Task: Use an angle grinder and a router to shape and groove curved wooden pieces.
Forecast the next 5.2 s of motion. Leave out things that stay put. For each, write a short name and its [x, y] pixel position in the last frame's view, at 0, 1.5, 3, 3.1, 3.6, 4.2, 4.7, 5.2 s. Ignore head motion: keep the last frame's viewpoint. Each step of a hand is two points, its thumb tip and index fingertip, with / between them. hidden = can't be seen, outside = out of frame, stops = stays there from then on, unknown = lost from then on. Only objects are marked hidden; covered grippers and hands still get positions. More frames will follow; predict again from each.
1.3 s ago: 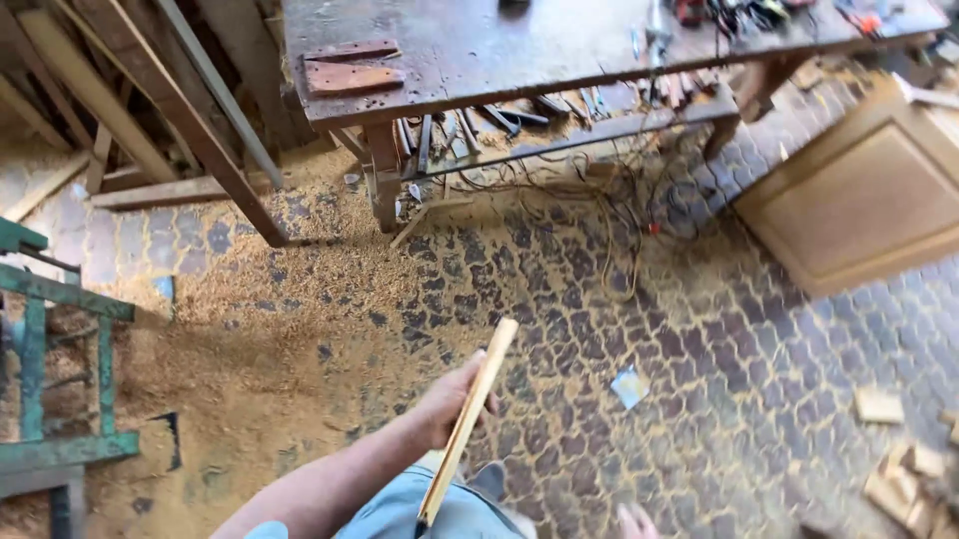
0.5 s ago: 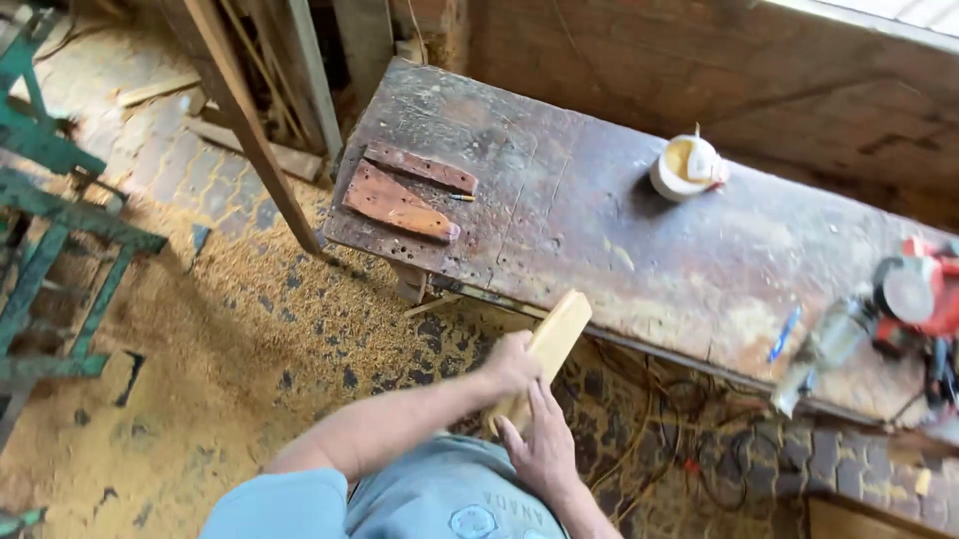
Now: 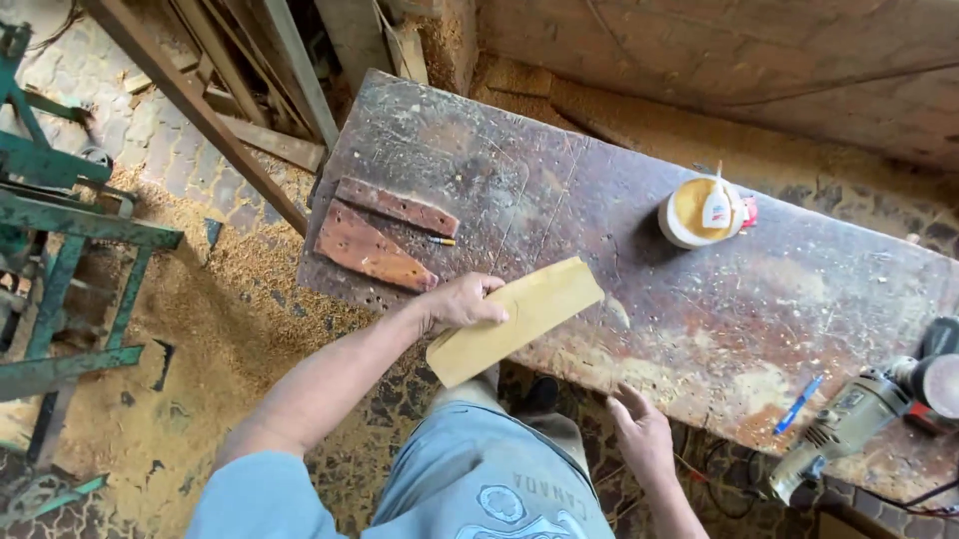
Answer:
curved light wooden piece: [515, 320] [405, 240] stops
angle grinder with sanding disc: [848, 419] [613, 370] [281, 304] [288, 288] [295, 296] [283, 293] [287, 262] [340, 292]
left hand: [502, 319]/[512, 302] [559, 408]/[566, 374] [264, 282]/[245, 265] [277, 280]/[257, 257] [300, 265]/[275, 266] [273, 266]/[252, 260] [284, 252]/[274, 228] [327, 286]/[308, 253]
right hand: [611, 403]/[621, 383] [561, 412]/[556, 371] [414, 338]/[420, 316] [448, 309]/[460, 295] [332, 344]/[345, 295] [392, 352]/[400, 319] [457, 277]/[459, 257] [451, 275]/[454, 256]

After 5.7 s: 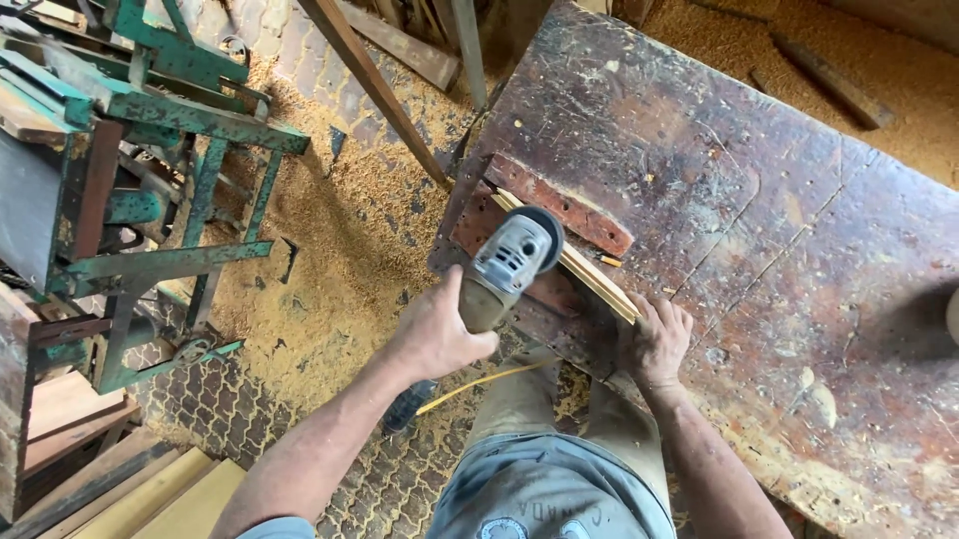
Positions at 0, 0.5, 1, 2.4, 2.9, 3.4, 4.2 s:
angle grinder with sanding disc: [479, 301] [494, 315] [572, 370] [440, 266] [406, 252] [435, 259] [581, 375]
left hand: [492, 341]/[472, 285] [506, 353]/[477, 294] [566, 413]/[547, 347] [444, 299]/[435, 253] [421, 278]/[406, 239] [447, 291]/[429, 250] [579, 415]/[551, 351]

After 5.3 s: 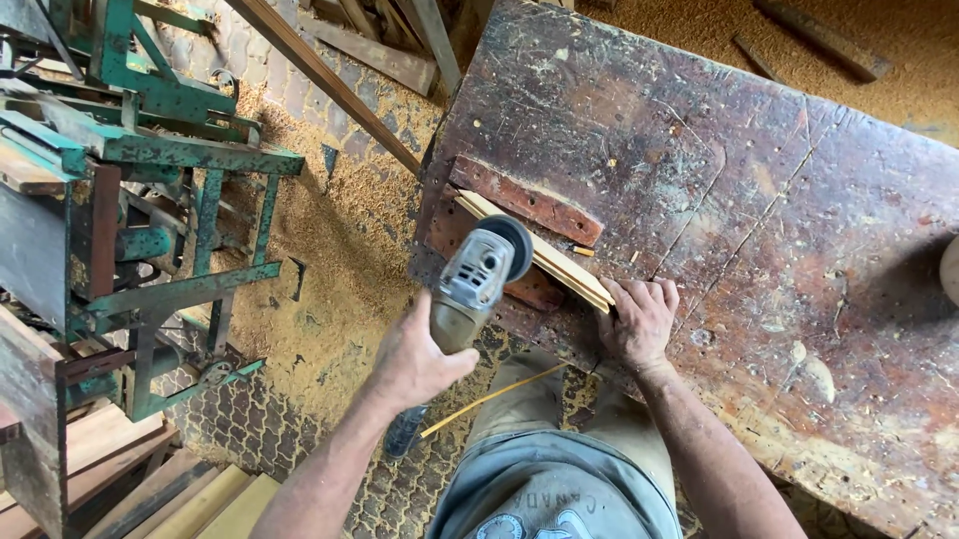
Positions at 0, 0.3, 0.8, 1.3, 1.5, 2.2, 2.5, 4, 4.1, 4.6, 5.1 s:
curved light wooden piece: [541, 255] [534, 245] [525, 244] [537, 257] [529, 253] [725, 400] [758, 401] [621, 402] [621, 403] [622, 405] [629, 402]
angle grinder with sanding disc: [456, 317] [530, 363] [540, 361] [370, 263] [330, 252] [407, 451] outside [559, 525] [562, 530] outside outside
left hand: [471, 353]/[441, 302] [522, 395]/[493, 339] [532, 403]/[506, 337] [408, 301]/[395, 262] [379, 282]/[366, 248] [412, 437]/[405, 407] [467, 531]/[467, 497] [551, 486]/[577, 467] [555, 490]/[581, 472] [559, 497]/[588, 479] outside/[650, 524]
right hand: [599, 304]/[604, 277] [603, 306]/[607, 279] [602, 307]/[604, 281] [587, 297]/[592, 279] [584, 295]/[590, 280] [795, 328]/[819, 310] [704, 437]/[780, 386] [601, 404]/[590, 352] stops

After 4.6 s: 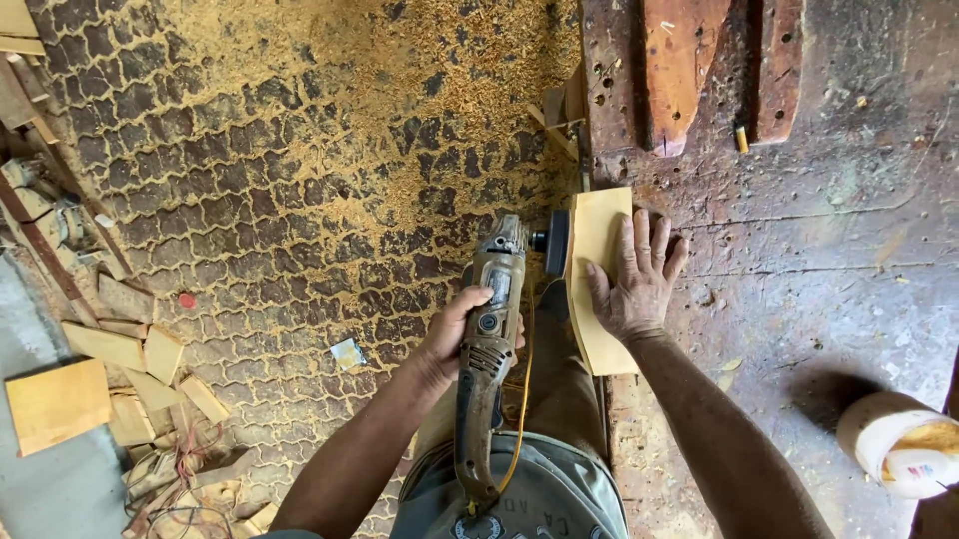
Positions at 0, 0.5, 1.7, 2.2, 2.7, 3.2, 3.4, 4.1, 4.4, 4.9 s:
curved light wooden piece: [601, 279] [605, 282] [643, 375] [643, 375] [643, 375] [621, 356] [592, 359] outside outside outside
angle grinder with sanding disc: [490, 326] [510, 401] [399, 421] [628, 419] [748, 389] [750, 354] [746, 353] [755, 359] stops
left hand: [487, 290]/[519, 301] [501, 362]/[534, 373] [403, 430]/[404, 391] [624, 507]/[618, 417] [648, 391]/[583, 367] [620, 409]/[601, 407] [568, 395]/[564, 396] outside outside outside
right hand: [588, 262]/[630, 216] [591, 264]/[636, 219] [546, 432]/[570, 381] outside/[602, 510] [668, 478]/[673, 487] [669, 436]/[698, 454] [669, 435]/[698, 451] [570, 470]/[598, 376] [587, 483]/[616, 393] outside/[675, 497]

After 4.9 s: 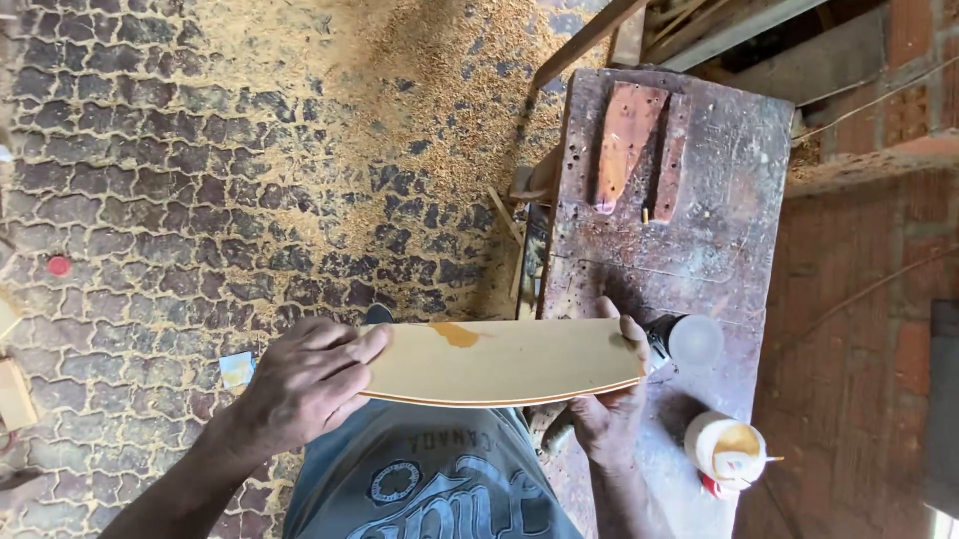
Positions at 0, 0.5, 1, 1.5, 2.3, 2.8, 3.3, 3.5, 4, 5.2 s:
curved light wooden piece: [501, 362] [158, 218] outside outside outside outside outside outside outside outside
left hand: [374, 382]/[354, 382] [150, 296]/[143, 268] outside outside outside outside outside outside outside outside
right hand: [571, 390]/[624, 318] [358, 279]/[408, 231] [150, 134]/[198, 94] outside outside outside outside outside outside outside

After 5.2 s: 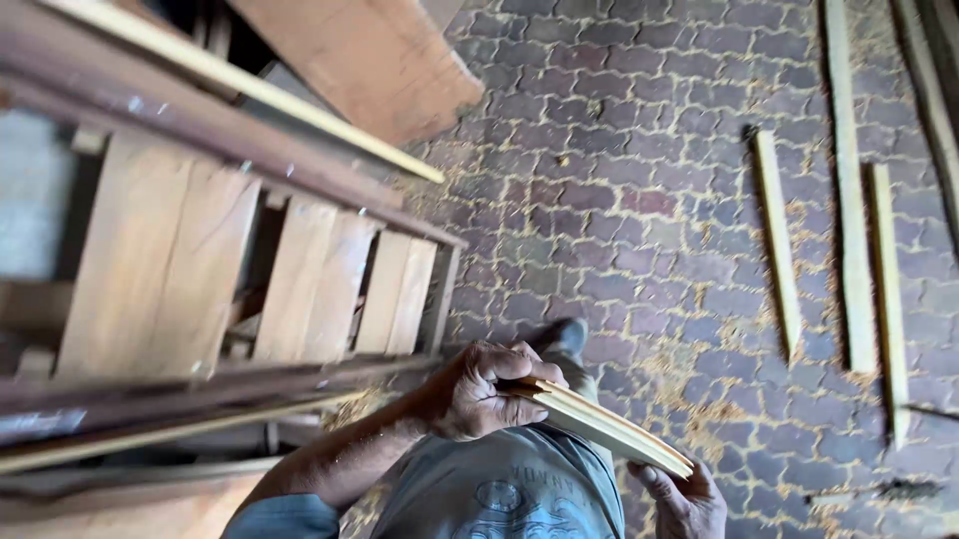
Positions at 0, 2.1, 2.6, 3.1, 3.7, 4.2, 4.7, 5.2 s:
curved light wooden piece: [602, 427] outside outside outside outside outside outside outside
left hand: [542, 421]/[558, 389] outside outside outside outside outside outside outside

